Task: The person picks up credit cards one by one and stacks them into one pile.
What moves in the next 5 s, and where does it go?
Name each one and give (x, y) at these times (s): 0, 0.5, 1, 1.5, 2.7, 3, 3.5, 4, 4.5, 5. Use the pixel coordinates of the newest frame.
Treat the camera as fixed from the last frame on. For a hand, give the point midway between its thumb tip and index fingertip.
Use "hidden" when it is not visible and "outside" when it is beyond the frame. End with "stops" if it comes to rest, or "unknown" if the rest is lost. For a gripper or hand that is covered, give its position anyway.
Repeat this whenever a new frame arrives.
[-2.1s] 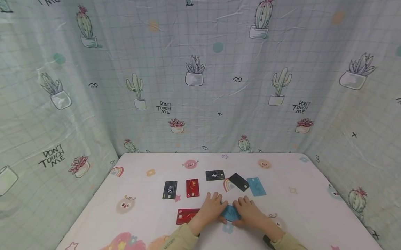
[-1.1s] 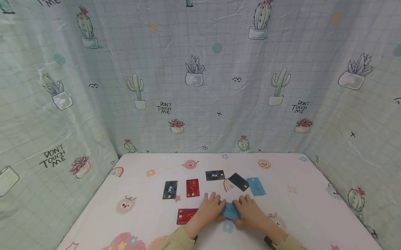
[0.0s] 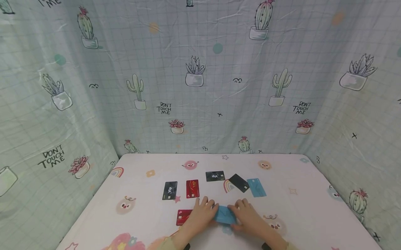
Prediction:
blue VIP card: (225, 215) (219, 216) (213, 218) (205, 219) (194, 219) (192, 219) stops
left hand: (217, 215) (211, 216) (204, 219) (198, 221) (186, 223) (184, 223) (180, 221) stops
right hand: (228, 218) (224, 219) (219, 221) (212, 221) (200, 221) (198, 222) (195, 221) stops

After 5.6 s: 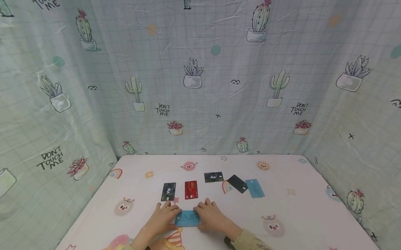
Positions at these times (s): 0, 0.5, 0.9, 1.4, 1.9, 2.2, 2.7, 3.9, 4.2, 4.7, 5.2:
left hand: (179, 221) (179, 221) (179, 222) (179, 220) (181, 220) (181, 216) (182, 202) (187, 191) (187, 193) (189, 190) (190, 190)
right hand: (194, 220) (194, 221) (194, 221) (193, 221) (194, 222) (195, 219) (198, 209) (191, 201) (193, 200) (194, 197) (197, 194)

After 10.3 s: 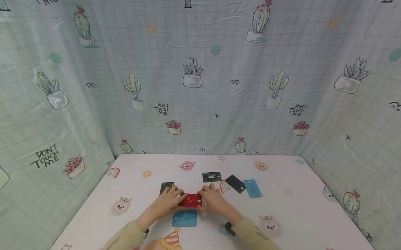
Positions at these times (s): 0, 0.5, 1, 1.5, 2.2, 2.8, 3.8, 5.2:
red VIP card: (190, 201) (188, 205) (187, 211) (186, 215) (185, 218) stops
left hand: (184, 204) (182, 209) (182, 215) (180, 219) (180, 222) (180, 222) (179, 223) (158, 200)
right hand: (196, 203) (194, 207) (194, 212) (192, 216) (192, 220) (192, 221) (192, 221) (183, 199)

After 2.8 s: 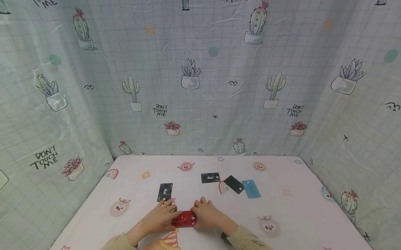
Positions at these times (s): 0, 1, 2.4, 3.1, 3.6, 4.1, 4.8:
left hand: (178, 223) (178, 223) (157, 201) (157, 197) (161, 199) (163, 195) (163, 196)
right hand: (191, 222) (190, 222) (181, 199) (171, 191) stops

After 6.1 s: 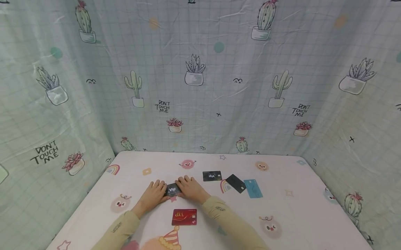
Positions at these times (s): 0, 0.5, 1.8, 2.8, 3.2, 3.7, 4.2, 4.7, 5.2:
black VIP card: (173, 190) (174, 190) (177, 191) (181, 201) (181, 204) (181, 210) (184, 214) (184, 216) (184, 217)
left hand: (166, 192) (166, 193) (169, 193) (173, 201) (174, 206) (174, 211) (178, 214) (179, 217) (179, 219)
right hand: (175, 189) (175, 190) (178, 191) (185, 201) (186, 206) (185, 211) (188, 214) (189, 217) (189, 219)

